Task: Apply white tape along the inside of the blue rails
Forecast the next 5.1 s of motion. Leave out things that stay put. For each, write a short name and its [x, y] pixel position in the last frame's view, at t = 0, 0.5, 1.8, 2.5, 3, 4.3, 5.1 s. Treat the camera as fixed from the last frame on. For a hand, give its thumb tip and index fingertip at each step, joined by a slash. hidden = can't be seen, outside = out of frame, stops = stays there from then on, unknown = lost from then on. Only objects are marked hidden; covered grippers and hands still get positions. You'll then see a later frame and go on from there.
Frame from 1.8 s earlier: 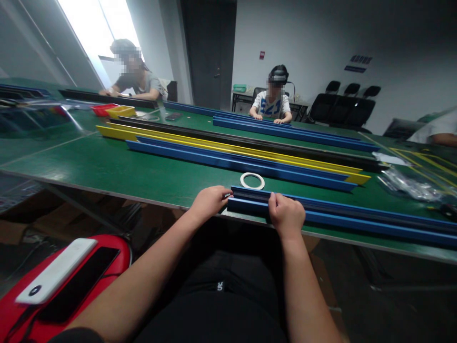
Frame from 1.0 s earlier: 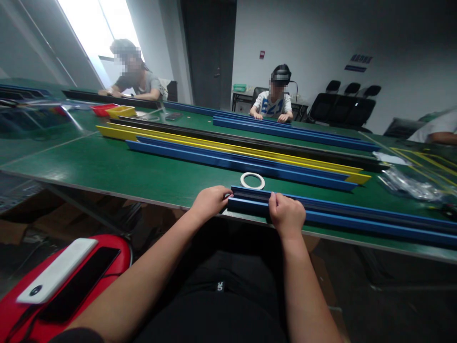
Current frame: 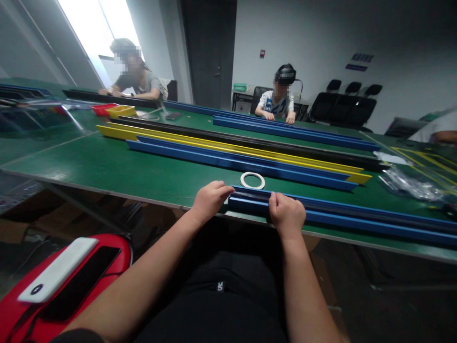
long blue channel rail: [357, 220] [364, 221] [363, 222] [370, 224] [365, 225] [352, 221] [327, 219]
white tape backing strip: hidden [260, 200] [290, 200] [301, 205] [293, 208] [299, 206] [282, 208]
left hand: [232, 194]/[234, 191] [243, 204]/[247, 201] [250, 203]/[254, 197] [297, 215]/[281, 198] [279, 218]/[266, 198] [297, 218]/[278, 200] [249, 214]/[242, 192]
right hand: [274, 196]/[276, 204] [273, 196]/[273, 201] [292, 192]/[293, 199] [309, 192]/[307, 193] [296, 208]/[294, 203] [302, 194]/[310, 207] [288, 214]/[282, 202]

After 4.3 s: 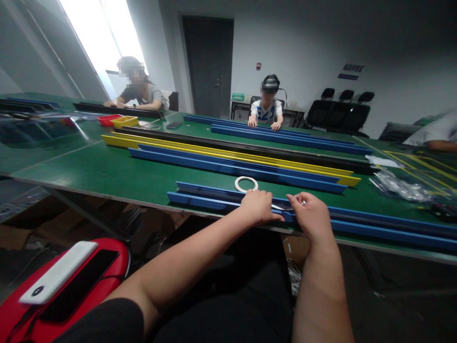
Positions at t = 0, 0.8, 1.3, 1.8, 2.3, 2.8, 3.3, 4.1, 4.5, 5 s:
long blue channel rail: [334, 219] [312, 218] [299, 216] [293, 215] [293, 214] [274, 213] [247, 207] [246, 209] [244, 208] [235, 206]
white tape backing strip: [287, 207] [272, 209] [271, 208] [277, 215] [272, 212] [294, 210] [275, 211] [299, 216] [293, 209] [290, 212]
left hand: [286, 218]/[269, 202] [240, 215]/[234, 195] [248, 217]/[244, 194] [276, 222]/[266, 203] [271, 220]/[267, 202] [255, 222]/[255, 200] [223, 215]/[226, 193] [258, 225]/[258, 198] [280, 226]/[265, 207] [274, 225]/[261, 206]
right hand: [288, 195]/[296, 207] [276, 214]/[271, 203] [275, 200]/[281, 207] [278, 207]/[279, 204] [274, 215]/[272, 213] [289, 195]/[297, 208] [276, 213]/[277, 211] [296, 195]/[299, 204] [291, 203]/[290, 200] [287, 217]/[283, 211]

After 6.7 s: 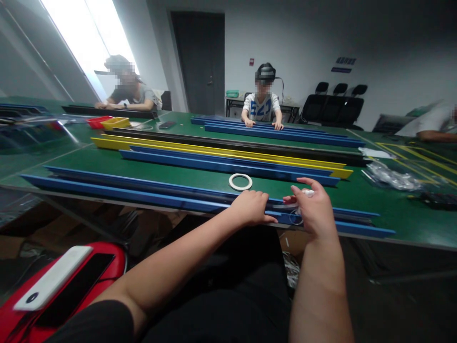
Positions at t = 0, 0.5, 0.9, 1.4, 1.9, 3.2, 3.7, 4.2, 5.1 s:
long blue channel rail: [196, 200] [194, 200] [154, 195] [147, 192] [147, 194] [119, 190] [120, 191] [114, 190] [105, 187]
white tape backing strip: [297, 203] [292, 202] [281, 209] [284, 206] [289, 202] [279, 201] [296, 202] [279, 211] [286, 213]
left hand: [278, 223]/[265, 203] [274, 223]/[262, 203] [237, 219]/[235, 196] [230, 216]/[230, 194] [274, 224]/[260, 203] [238, 217]/[232, 196] [269, 225]/[256, 204] [251, 222]/[244, 200] [250, 221]/[244, 201]
right hand: [293, 186]/[297, 179] [283, 197]/[283, 200] [274, 211]/[275, 210] [276, 205]/[280, 209] [292, 203]/[287, 201] [279, 193]/[283, 203] [284, 190]/[291, 196] [272, 212]/[273, 213] [292, 201]/[284, 192]

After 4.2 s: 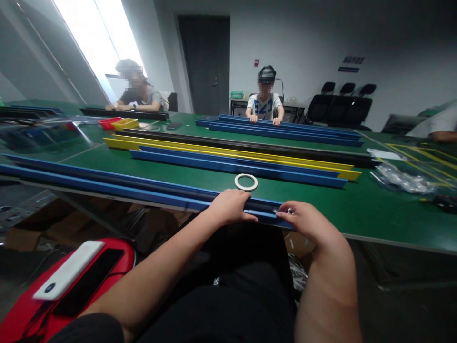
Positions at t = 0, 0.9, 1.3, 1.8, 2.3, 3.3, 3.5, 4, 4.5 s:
white tape backing strip: [286, 212] [293, 213] [323, 223] [311, 212] [310, 212] [303, 221] [296, 231] [288, 245] hidden
right hand: [278, 213]/[279, 214] [299, 202]/[291, 193] [317, 191]/[318, 196] [313, 194]/[317, 206] [315, 195]/[319, 203] [318, 200]/[321, 204] [327, 200]/[323, 200] [322, 197]/[324, 197] [317, 193]/[320, 196]

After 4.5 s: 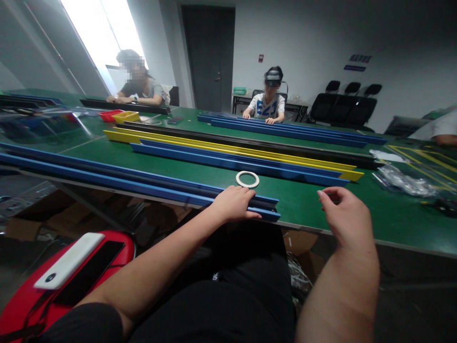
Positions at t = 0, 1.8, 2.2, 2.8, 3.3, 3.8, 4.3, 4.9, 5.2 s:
long blue channel rail: [123, 180] [116, 177] [69, 114] [165, 105] [300, 92] [296, 192] [297, 209] [300, 213] [308, 214]
left hand: [260, 218]/[254, 197] [171, 183]/[180, 180] unknown
right hand: [320, 192]/[322, 195] [265, 211]/[261, 195] [249, 233]/[257, 214] [230, 229]/[221, 219] [268, 160]/[243, 134] [270, 201]/[264, 181] [266, 211]/[264, 190] [261, 213]/[262, 192] [277, 216]/[278, 194]

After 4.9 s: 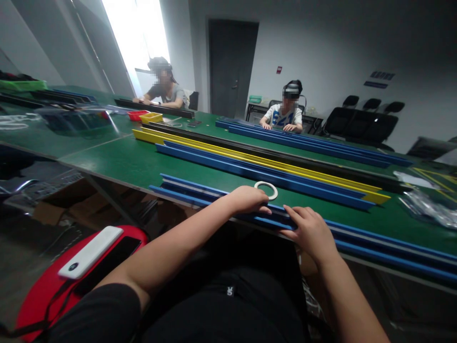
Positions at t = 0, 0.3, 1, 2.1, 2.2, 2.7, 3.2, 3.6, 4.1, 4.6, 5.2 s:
long blue channel rail: [328, 235] [338, 237] [351, 241] [367, 243] [367, 245] [365, 239] stops
left hand: [271, 215]/[263, 206] [255, 222]/[252, 201] [267, 226]/[265, 202] [262, 221]/[263, 197] [262, 220]/[263, 197] [263, 218]/[259, 196] [263, 216]/[252, 207] stops
right hand: [282, 228]/[285, 206] [298, 233]/[301, 210] [296, 213]/[298, 212] [289, 207]/[289, 211] stops

